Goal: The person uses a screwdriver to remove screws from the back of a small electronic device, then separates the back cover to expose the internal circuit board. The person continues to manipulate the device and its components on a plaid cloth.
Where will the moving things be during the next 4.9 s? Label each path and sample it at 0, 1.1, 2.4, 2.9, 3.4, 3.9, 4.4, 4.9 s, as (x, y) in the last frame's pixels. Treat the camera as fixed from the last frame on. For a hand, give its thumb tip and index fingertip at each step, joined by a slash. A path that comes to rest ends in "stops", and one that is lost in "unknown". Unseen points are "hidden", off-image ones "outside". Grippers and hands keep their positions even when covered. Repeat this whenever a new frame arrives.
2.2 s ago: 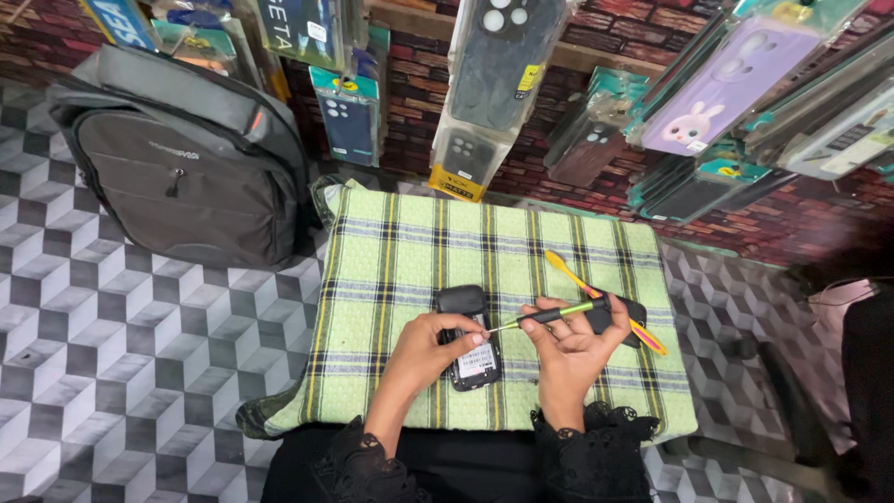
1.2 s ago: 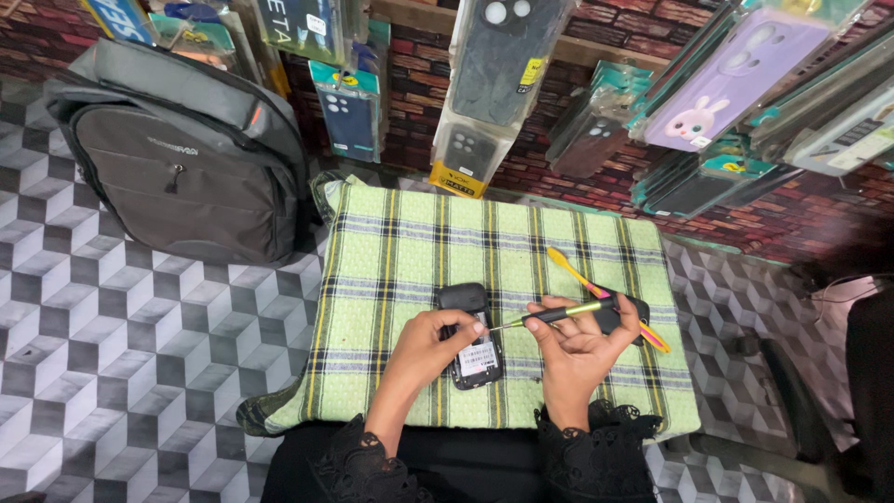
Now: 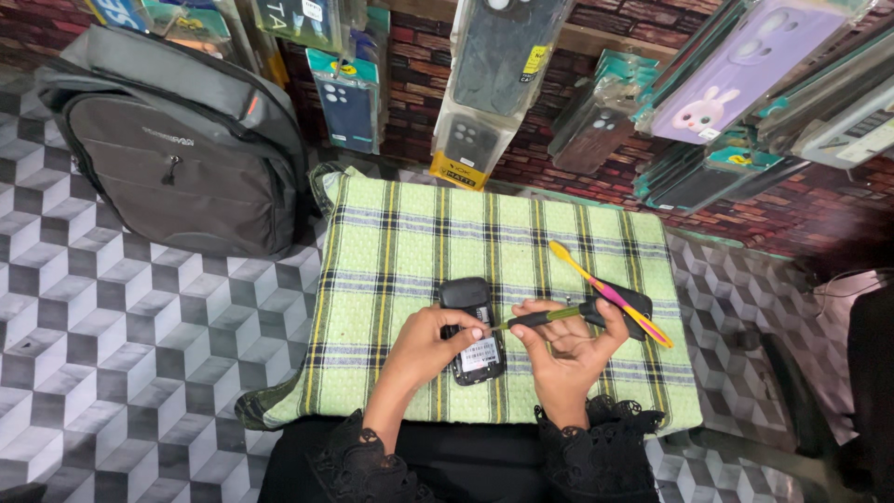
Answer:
green and black screwdriver: (550, 316) (527, 358) (510, 364) (508, 365) (503, 381) (566, 328) stops
right hand: (518, 327)/(588, 299) (500, 375)/(559, 341) (487, 380)/(539, 351) (486, 379)/(538, 350) (486, 387)/(527, 372) (556, 335)/(630, 319) (544, 335)/(616, 314) (548, 334)/(619, 316)

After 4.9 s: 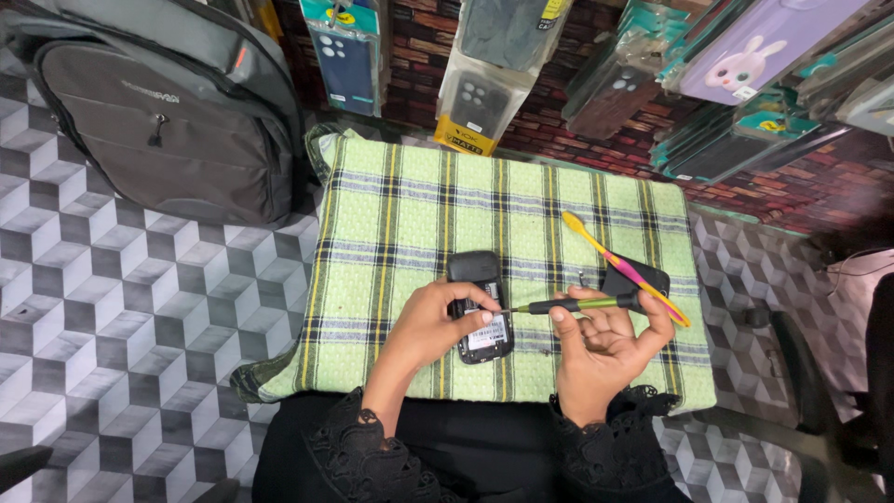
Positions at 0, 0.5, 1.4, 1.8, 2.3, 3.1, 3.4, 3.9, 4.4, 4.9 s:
green and black screwdriver: (574, 305) (576, 306) (575, 312) (571, 314) (572, 315) (564, 319) (562, 318) (583, 319) (537, 346) (528, 348)
left hand: (491, 320)/(494, 308) (493, 321)/(493, 309) (491, 318)/(493, 309) (494, 323)/(492, 309) (493, 323)/(491, 309) (492, 320)/(491, 307) (490, 321)/(492, 306) (490, 311)/(482, 307) stops
right hand: (559, 310)/(636, 292) (559, 312)/(638, 294) (560, 317)/(642, 302) (553, 319)/(631, 305) (554, 319)/(633, 305) (549, 323)/(617, 313) (548, 323)/(616, 312) (566, 324)/(646, 319) (517, 354)/(582, 335) (508, 359)/(568, 335)

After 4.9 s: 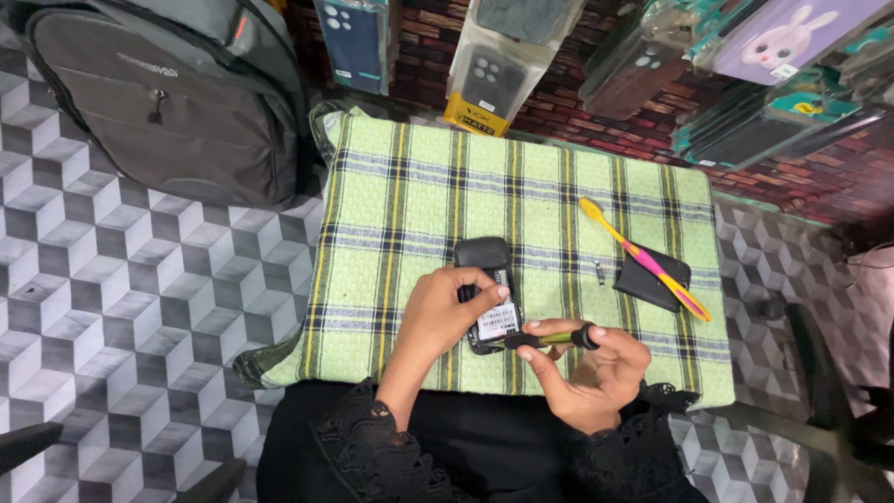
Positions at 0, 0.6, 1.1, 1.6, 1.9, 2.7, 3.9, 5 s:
green and black screwdriver: (546, 338) (544, 344) (541, 348) (541, 349) (536, 350) (573, 333) (593, 322) (586, 329)
left hand: (505, 292)/(493, 294) (506, 292)/(494, 292) (507, 293)/(496, 296) (507, 295)/(495, 295) (507, 295)/(495, 297) (502, 283)/(501, 296) (512, 314)/(511, 302) (502, 282)/(506, 284)
right hand: (524, 349)/(589, 327) (524, 352)/(587, 333) (518, 358)/(581, 340) (518, 362)/(579, 341) (523, 361)/(576, 339) (556, 341)/(626, 336) (579, 324)/(652, 328) (568, 332)/(646, 327)

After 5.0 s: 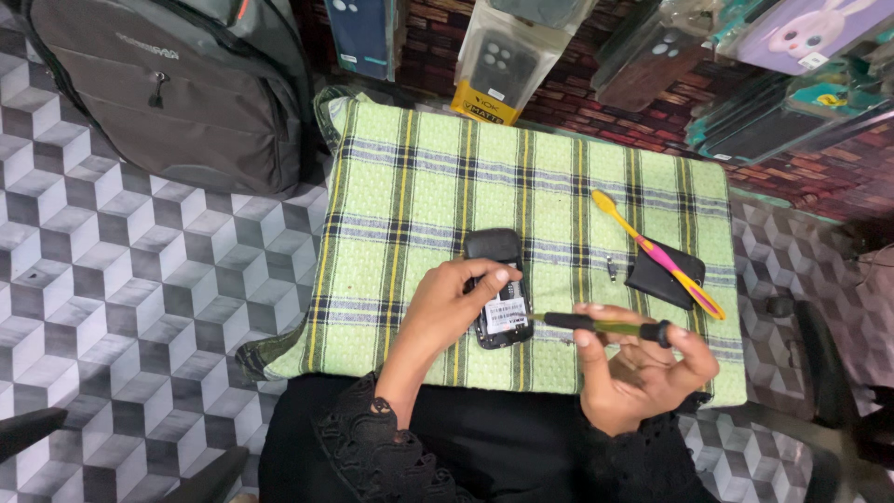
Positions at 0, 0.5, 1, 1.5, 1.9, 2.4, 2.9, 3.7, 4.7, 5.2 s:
green and black screwdriver: (598, 326) (556, 344) (548, 345) (543, 350) (539, 351) (532, 353) stops
left hand: (511, 276)/(514, 278) (510, 276)/(512, 273) (510, 278)/(513, 275) (509, 278)/(514, 272) (508, 280)/(513, 274) (493, 289)/(513, 271) stops
right hand: (578, 328)/(661, 325) (540, 355)/(604, 343) (533, 358)/(591, 339) (529, 364)/(592, 343) (525, 365)/(586, 341) (513, 361)/(572, 340) (517, 360)/(565, 339) (506, 367)/(562, 349) (521, 369)/(567, 350) (511, 365)/(562, 346)

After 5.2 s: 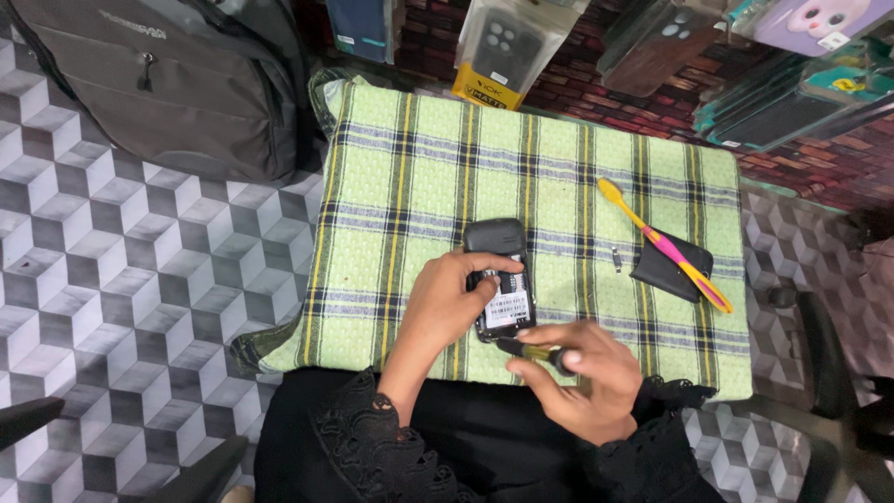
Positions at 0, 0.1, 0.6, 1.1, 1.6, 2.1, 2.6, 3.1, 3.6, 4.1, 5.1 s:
green and black screwdriver: (531, 351) (530, 340) (525, 349) (529, 331) (531, 338) (516, 348) (530, 344) (659, 286) (679, 276) (663, 256) (658, 255)
right hand: (514, 359)/(569, 342) (524, 364)/(564, 339) (502, 356)/(554, 334) (523, 353)/(569, 328) (505, 358)/(561, 315) (503, 353)/(532, 337) (503, 352)/(560, 331) (624, 289)/(720, 281) (646, 276)/(741, 271) (629, 255)/(718, 254) (627, 253)/(713, 249)

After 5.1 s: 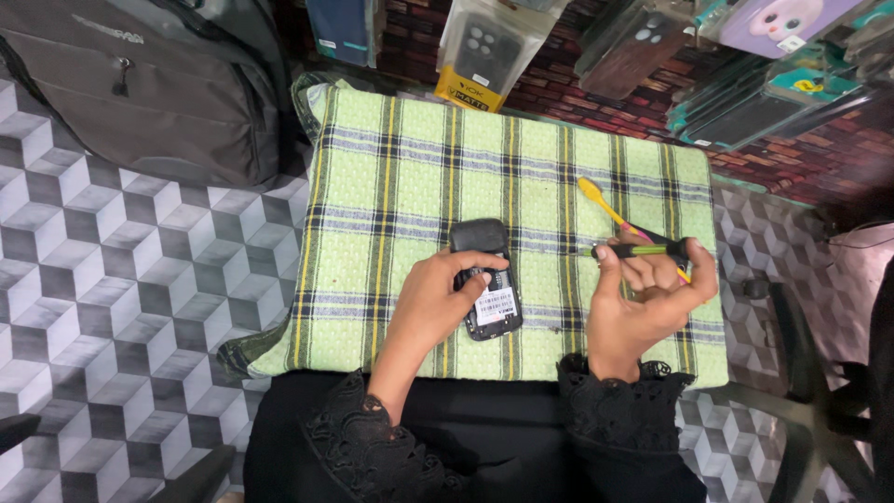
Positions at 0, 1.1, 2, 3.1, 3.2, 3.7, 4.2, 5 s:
green and black screwdriver: (634, 250) (593, 259) (589, 263) (589, 270) (587, 271) (586, 273) (561, 321) (548, 315)
left hand: (485, 277)/(503, 263) (506, 295)/(504, 278) (505, 298)/(503, 281) (505, 299)/(504, 282) (505, 301)/(503, 284) (502, 274)/(499, 274) (492, 281)/(501, 268) (494, 279)/(502, 266)
right hand: (605, 249)/(686, 243) (574, 260)/(658, 228) (567, 267)/(659, 233) (562, 275)/(652, 248) (560, 276)/(647, 249) (561, 279)/(649, 252) (529, 333)/(613, 305) (518, 328)/(595, 297)

